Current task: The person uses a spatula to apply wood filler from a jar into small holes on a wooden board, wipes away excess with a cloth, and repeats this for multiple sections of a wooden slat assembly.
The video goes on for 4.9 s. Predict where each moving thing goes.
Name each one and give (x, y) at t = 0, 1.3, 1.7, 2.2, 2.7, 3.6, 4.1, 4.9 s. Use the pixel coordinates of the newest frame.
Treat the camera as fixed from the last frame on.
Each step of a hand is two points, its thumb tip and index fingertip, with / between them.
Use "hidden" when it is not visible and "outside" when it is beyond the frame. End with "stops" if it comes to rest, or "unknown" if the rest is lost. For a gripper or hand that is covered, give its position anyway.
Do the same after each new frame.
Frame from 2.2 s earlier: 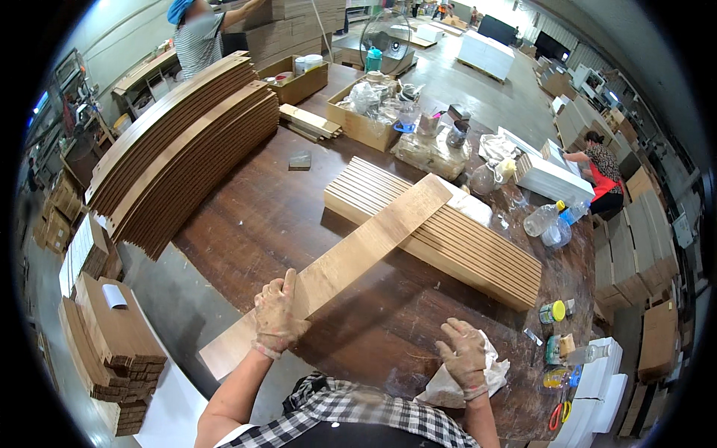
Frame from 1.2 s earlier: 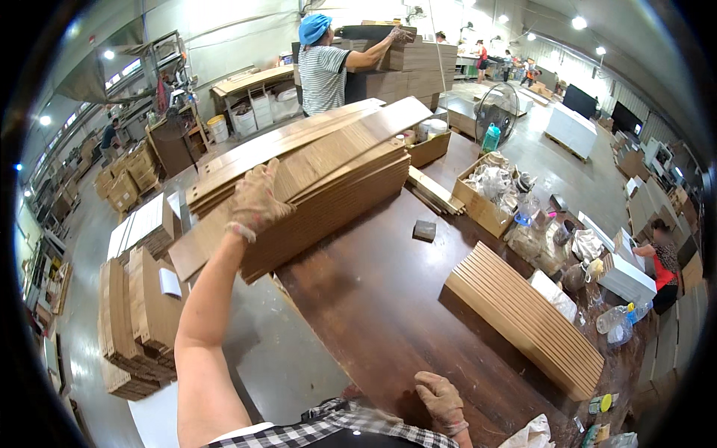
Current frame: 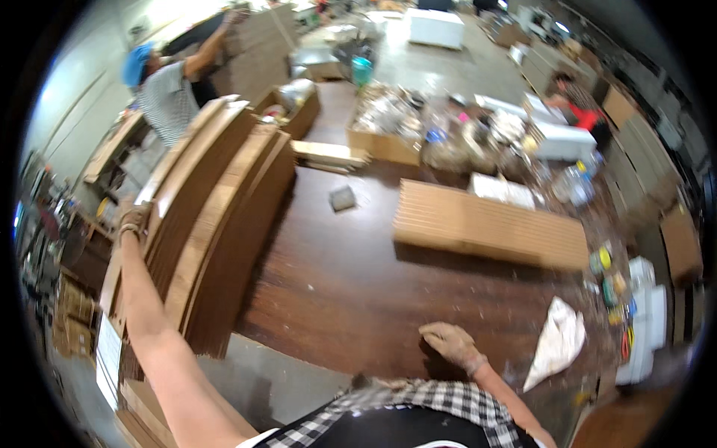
wooden slat bunch with drilled holes: hidden (532, 248) (532, 260) (528, 271) (522, 323) (514, 329) (512, 330) (498, 335)
yellow-brown sponge block: (618, 283) (618, 283) (628, 290) (623, 297) (613, 319) (585, 301) (589, 312) (584, 325)
white cloth: (557, 340) (639, 331) (637, 317) stops
left hand: (146, 200)/(136, 205) (521, 267)/(531, 239) (522, 264)/(535, 250) (521, 272)/(529, 257) (510, 331)/(518, 312) (497, 354)/(512, 309) (491, 357)/(508, 311) (465, 356)/(486, 315)
right hand: (426, 337)/(423, 333) (602, 325)/(610, 312) (630, 298)/(639, 283) (624, 307)/(635, 293) (621, 324)/(624, 312) (595, 306)/(598, 295) (597, 313)/(600, 302) (592, 318)/(594, 308)

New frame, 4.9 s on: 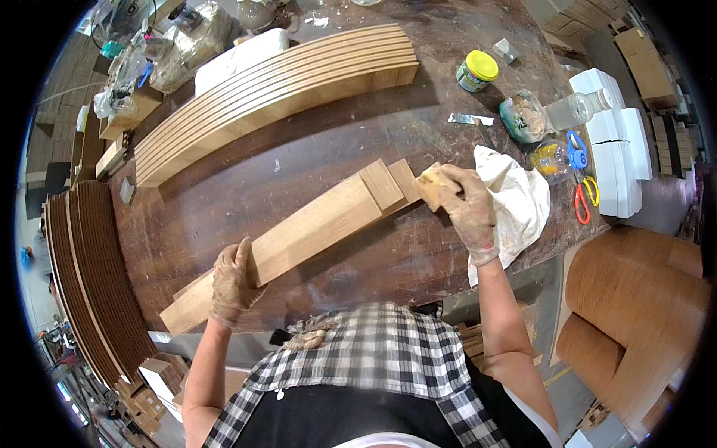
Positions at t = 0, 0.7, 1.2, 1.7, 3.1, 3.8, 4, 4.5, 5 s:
wooden slat bunch with drilled holes: (294, 241) (291, 240) (286, 242) (279, 251) (262, 264) (280, 251) (274, 251) (266, 258) (288, 235)
yellow-brown sponge block: (436, 187) (503, 166) (362, 149) (395, 140) (522, 120) (172, 255) (160, 309) (173, 335) (158, 314)
white cloth: (515, 207) (487, 233) (383, 195) (399, 174) (528, 204) stops
left hand: (262, 282)/(247, 236) (262, 281)/(248, 235) (263, 276)/(251, 231) (268, 276)/(254, 234) (295, 253)/(287, 220) (315, 233)/(310, 219) (308, 238)/(306, 229) (293, 249)/(289, 246) (327, 226)/(324, 216)
right hand: (437, 181)/(440, 160) (504, 176)/(526, 153) (382, 147)/(401, 114) (411, 136)/(425, 116) (531, 141)/(533, 106) (177, 236)/(176, 226) (169, 295)/(161, 286) (183, 320)/(178, 323) (162, 301)/(157, 300)

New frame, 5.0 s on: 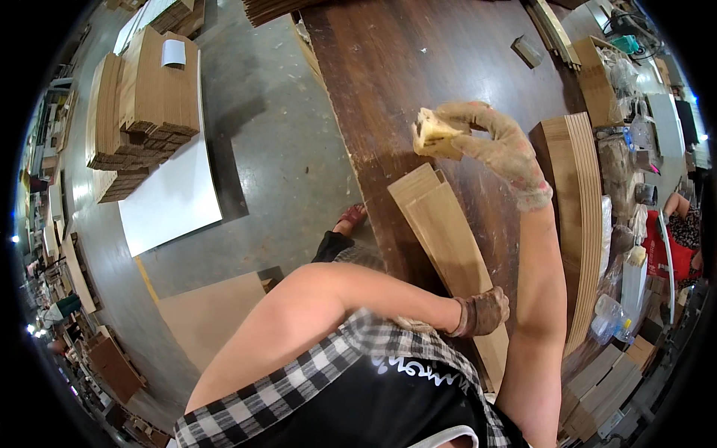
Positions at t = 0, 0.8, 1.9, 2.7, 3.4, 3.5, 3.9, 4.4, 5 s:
wooden slat bunch with drilled holes: (462, 260) (459, 274) (465, 315) (472, 301) (460, 299) (460, 299) (446, 289) stops
yellow-brown sponge block: (437, 134) (514, 170) (529, 383) (521, 402) (489, 393) (489, 391) (495, 378) (493, 376) (486, 382)
left hand: (486, 318)/(491, 312) (486, 331)/(491, 323) (448, 315)/(481, 296) (433, 286)/(465, 282) (422, 276)/(476, 264) (421, 279)/(473, 267) (406, 270)/(456, 249) stops
right hand: (453, 143)/(442, 117) (529, 188)/(529, 164) (524, 395)/(538, 387) (516, 412)/(524, 407) (487, 401)/(493, 398) (487, 399)/(493, 397) (492, 384)/(500, 383) (490, 382)/(499, 381) (481, 388)/(487, 388)

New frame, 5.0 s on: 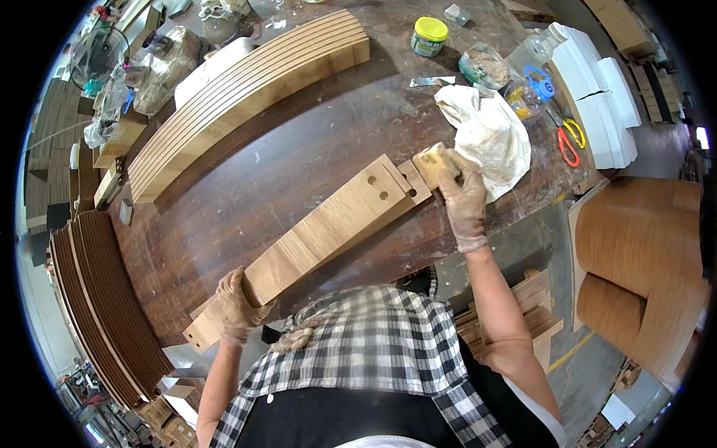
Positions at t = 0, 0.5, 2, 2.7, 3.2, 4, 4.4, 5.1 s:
wooden slat bunch with drilled holes: (305, 246) (301, 245) (275, 276) (295, 251) (283, 274) (318, 248) (330, 240) (306, 256)
yellow-brown sponge block: (434, 165) (468, 162) hidden hidden (450, 73) (380, 98) (493, 97) (538, 103)
white cloth: (491, 138) (491, 138) (444, 135) (271, 170) (265, 195) (284, 160) (375, 138) (414, 160)
left hand: (272, 300)/(241, 268) (272, 299)/(241, 266) (272, 278)/(260, 252) (332, 215)/(333, 220) (332, 258)/(313, 223) (301, 285)/(278, 247) (319, 272)/(300, 230) (291, 291)/(271, 252)
right hand: (443, 174)/(450, 156) (478, 174)/(491, 153) (484, 113)/(477, 102) (370, 57)/(359, 58) (443, 70)/(454, 44) (384, 96)/(381, 83) (522, 104)/(508, 88) (556, 123)/(541, 108)

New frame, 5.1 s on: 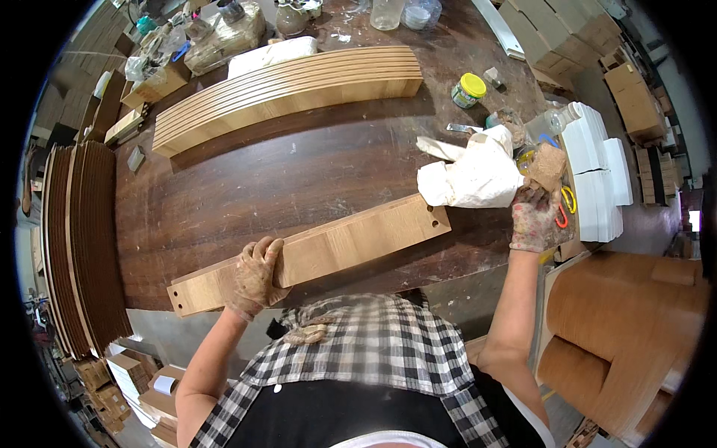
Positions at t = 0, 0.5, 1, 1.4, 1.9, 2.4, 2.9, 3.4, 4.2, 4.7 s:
wooden slat bunch with drilled holes: (311, 253) (270, 272) (211, 293) (221, 288) (189, 292) (188, 275) (88, 266) (67, 246) hidden hidden
yellow-brown sponge block: (547, 167) (554, 176) (511, 123) (334, 151) (424, 137) (424, 129) (405, 117) (386, 141) (289, 202) (412, 153)
white cloth: (475, 174) (468, 185) (481, 192) stops
left hand: (287, 284)/(280, 239) (248, 298)/(235, 256) (202, 334)/(177, 297) (209, 328)/(186, 290) (196, 318)/(171, 287) (199, 306)/(168, 276) (103, 294)/(77, 273) (76, 246)/(61, 244) (298, 223)/(264, 165) (308, 143)/(294, 109)
right hand: (558, 186)/(548, 172) (565, 183)/(563, 177) (515, 137)/(509, 127) (346, 150)/(340, 139) (439, 140)/(433, 133) (437, 135)/(430, 132) (422, 131)/(411, 127) (403, 146)/(389, 144) (314, 198)/(296, 187) (424, 156)/(417, 147)

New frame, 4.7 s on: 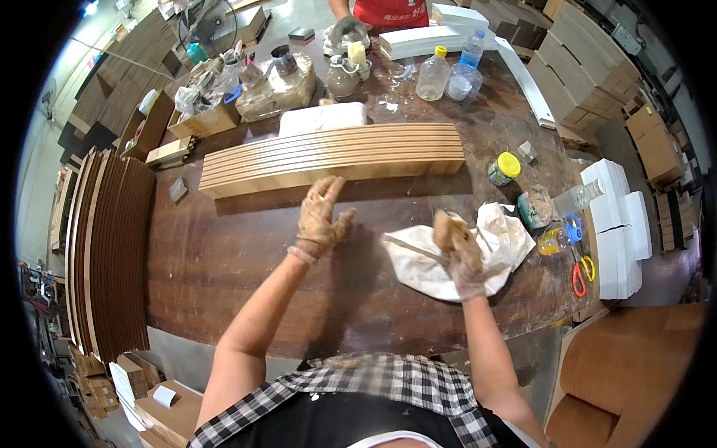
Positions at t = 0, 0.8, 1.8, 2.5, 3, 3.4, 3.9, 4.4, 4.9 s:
wood-grain slat bunch: (330, 164) (347, 178) (322, 265) (322, 270) (317, 272) (316, 270) (310, 274) (314, 269) (296, 282)
yellow-brown sponge block: (448, 231) (482, 245) (481, 241) (420, 210) (433, 231) (431, 216) (417, 231) (475, 240) (449, 224)
left hand: (355, 213)/(344, 179) (331, 184)/(342, 166) (311, 301)/(300, 249) (285, 313)/(277, 262) (286, 309)/(280, 261) (286, 307)/(280, 261) (289, 307)/(283, 262) (300, 297)/(294, 253) (328, 279)/(330, 245)
right hand: (459, 236)/(453, 223) (495, 256)/(494, 244) (495, 251)/(493, 235) (422, 214)/(432, 197) (435, 232)/(446, 216) (431, 216)/(440, 200) (421, 229)/(431, 214) (481, 242)/(486, 228) (456, 227)/(459, 208)

